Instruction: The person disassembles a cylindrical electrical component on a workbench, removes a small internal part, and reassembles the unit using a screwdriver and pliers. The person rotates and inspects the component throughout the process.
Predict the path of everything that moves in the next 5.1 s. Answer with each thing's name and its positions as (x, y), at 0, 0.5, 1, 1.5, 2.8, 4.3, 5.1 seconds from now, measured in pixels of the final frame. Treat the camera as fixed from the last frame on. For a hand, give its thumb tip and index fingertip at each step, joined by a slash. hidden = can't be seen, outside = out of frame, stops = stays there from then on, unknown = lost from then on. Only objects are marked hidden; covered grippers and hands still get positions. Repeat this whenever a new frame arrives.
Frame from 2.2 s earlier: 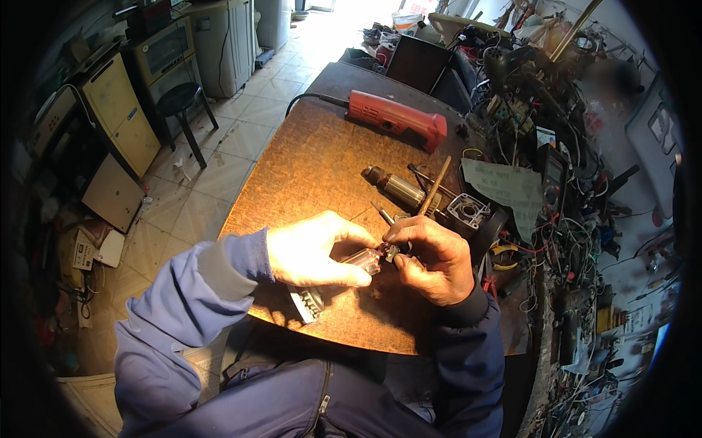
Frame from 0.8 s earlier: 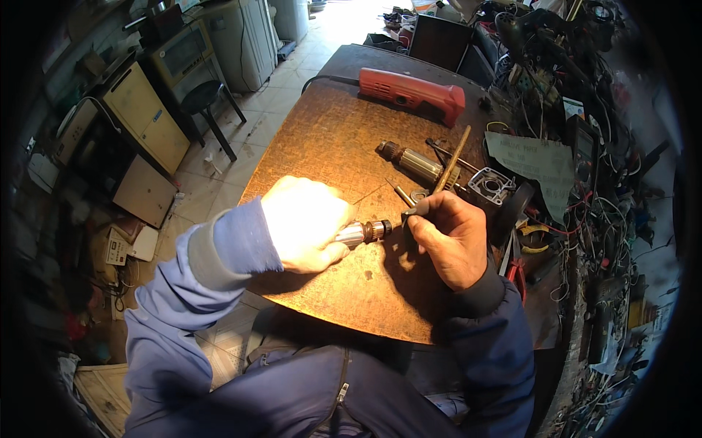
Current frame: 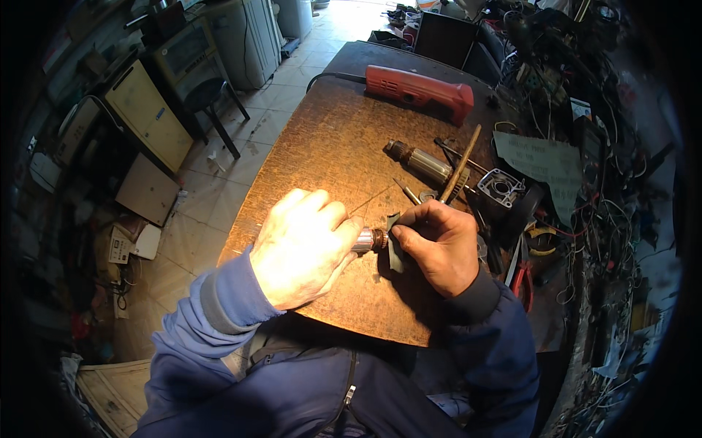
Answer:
motor armature with fan and gear head: (353, 240) (356, 241) (363, 241) (365, 240) (371, 236) (373, 237) (366, 236)

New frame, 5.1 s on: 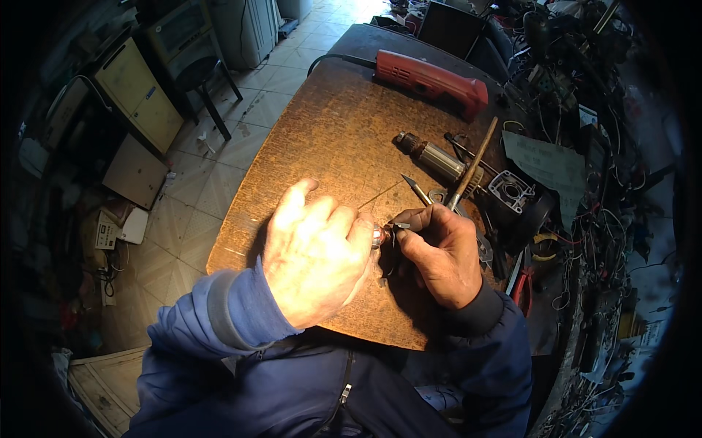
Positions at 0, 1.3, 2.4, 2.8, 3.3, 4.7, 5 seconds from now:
left hand: (364, 247)/(362, 224) (357, 251)/(365, 224) (373, 256)/(376, 217) (372, 262)/(376, 222) (371, 271)/(377, 237) (365, 268)/(370, 225) (377, 264)/(377, 220)

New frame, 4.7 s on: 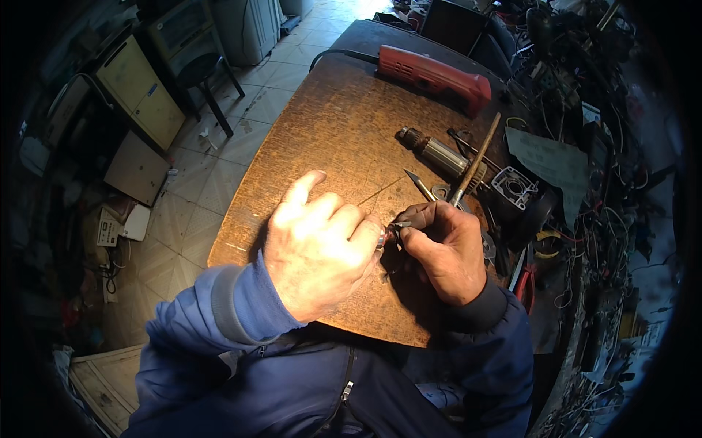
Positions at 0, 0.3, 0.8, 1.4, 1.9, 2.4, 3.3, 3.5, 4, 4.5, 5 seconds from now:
motor armature with fan and gear head: (384, 234) (376, 234) (377, 235) (384, 235) (381, 233) (382, 234) (383, 237) (383, 237) (386, 235) (377, 237) (370, 226)
small gray sandpaper strip: (399, 227) (399, 226) (400, 225) (401, 225) (400, 225) (401, 225) (400, 224) (401, 225) (401, 225) (399, 223) (436, 217)
left hand: (366, 263)/(372, 220) (379, 260)/(380, 215) (379, 259)/(378, 217) (371, 270)/(375, 222) (371, 275)/(379, 233) (378, 273)/(383, 219) (387, 263)/(385, 215) (374, 266)/(377, 223) (369, 278)/(382, 219) (380, 265)/(385, 209) (365, 244)/(372, 209)
right hand: (405, 236)/(402, 226) (404, 233)/(402, 224) (406, 233)/(404, 226) (406, 233)/(404, 227) (406, 233)/(404, 226) (406, 232)/(404, 225) (407, 229)/(405, 222) (406, 234)/(404, 229) (406, 233)/(405, 228) (406, 232)/(406, 229) (423, 212)/(422, 215)

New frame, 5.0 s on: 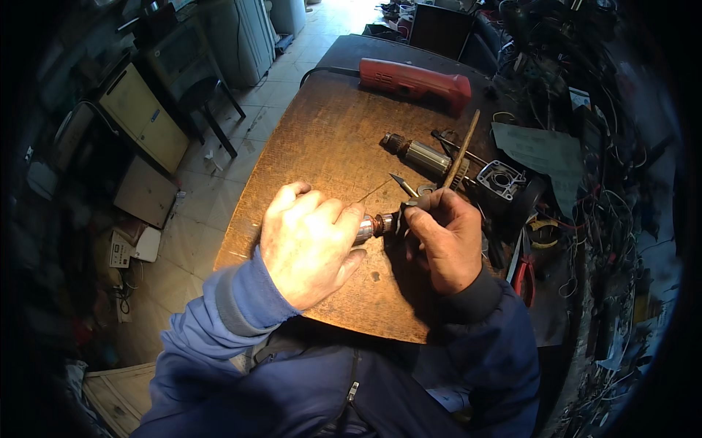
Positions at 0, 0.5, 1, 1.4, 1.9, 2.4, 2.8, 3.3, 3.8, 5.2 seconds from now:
motor armature with fan and gear head: (360, 229) (341, 200) (356, 205) (354, 209) (351, 206) (353, 221) (356, 224) hidden hidden (361, 227)
small gray sandpaper strip: (407, 211) (394, 237) (394, 237) (394, 237) hidden hidden hidden hidden hidden hidden
left hand: (357, 247)/(360, 212) (358, 223)/(353, 186) (358, 210)/(363, 191) (352, 203)/(362, 198) (359, 219)/(362, 202) (361, 248)/(375, 207) (358, 246)/(373, 208) (354, 249)/(365, 222) (351, 243)/(359, 232) (362, 243)/(370, 211)
right hand: (410, 212)/(411, 215) (418, 210)/(424, 193) (397, 234)/(396, 177) (388, 241)/(393, 176) (385, 245)/(391, 177) (402, 229)/(400, 206) (406, 241)/(407, 216) (385, 241)/(386, 218) (385, 242)/(385, 227) (399, 241)/(399, 218)

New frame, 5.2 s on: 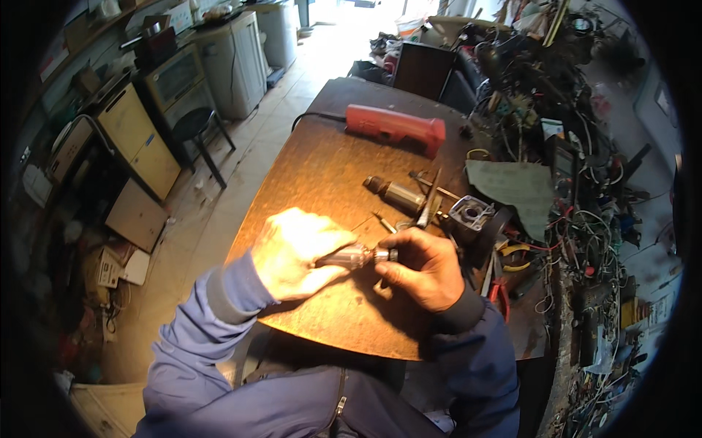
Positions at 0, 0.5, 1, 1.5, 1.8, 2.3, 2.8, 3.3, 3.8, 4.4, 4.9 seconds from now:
motor armature with fan and gear head: (344, 257) (344, 254) (343, 255) (345, 253) (345, 253) (343, 253) (345, 254) (337, 255) (335, 256) (333, 254) (330, 251)
left hand: (346, 271)/(352, 244) (338, 266)/(350, 242) (336, 261)/(340, 241) (331, 263)/(345, 239) (333, 263)/(344, 239) (332, 263)/(344, 239) (340, 264)/(345, 240) (319, 282)/(330, 204) (302, 279)/(316, 203) (303, 279)/(309, 222) (299, 272)/(308, 223)

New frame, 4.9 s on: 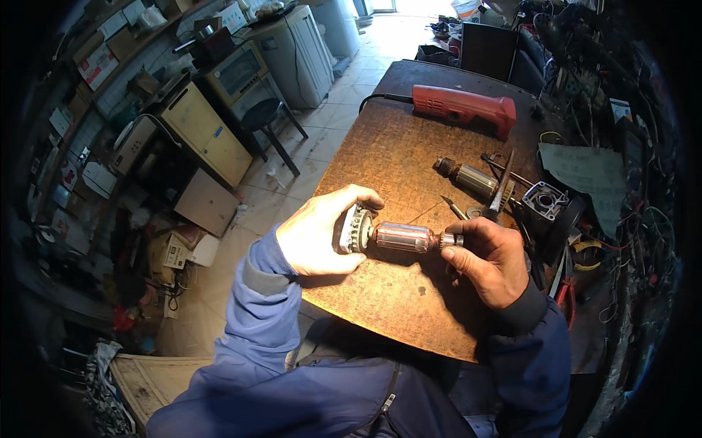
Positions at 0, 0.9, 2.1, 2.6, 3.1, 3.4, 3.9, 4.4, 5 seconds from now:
motor armature with fan and gear head: (397, 237) (393, 238) (400, 242) (399, 241) (402, 239) (407, 237) (405, 239) (406, 262) (402, 260)
left hand: (363, 257)/(376, 206) (356, 254)/(365, 205) (362, 248)/(372, 211) (364, 251)/(377, 194) (365, 261)/(369, 186) (367, 266)/(367, 186) (366, 269)/(366, 191) (365, 298)/(364, 221) (381, 259)/(385, 225)
right hand: (445, 250)/(446, 236) (441, 259)/(448, 235) (445, 257)/(451, 243) (444, 260)/(450, 242) (446, 258)/(453, 240) (449, 255)/(454, 236) (447, 256)/(450, 235) (448, 280)/(445, 249) (414, 288)/(426, 271)

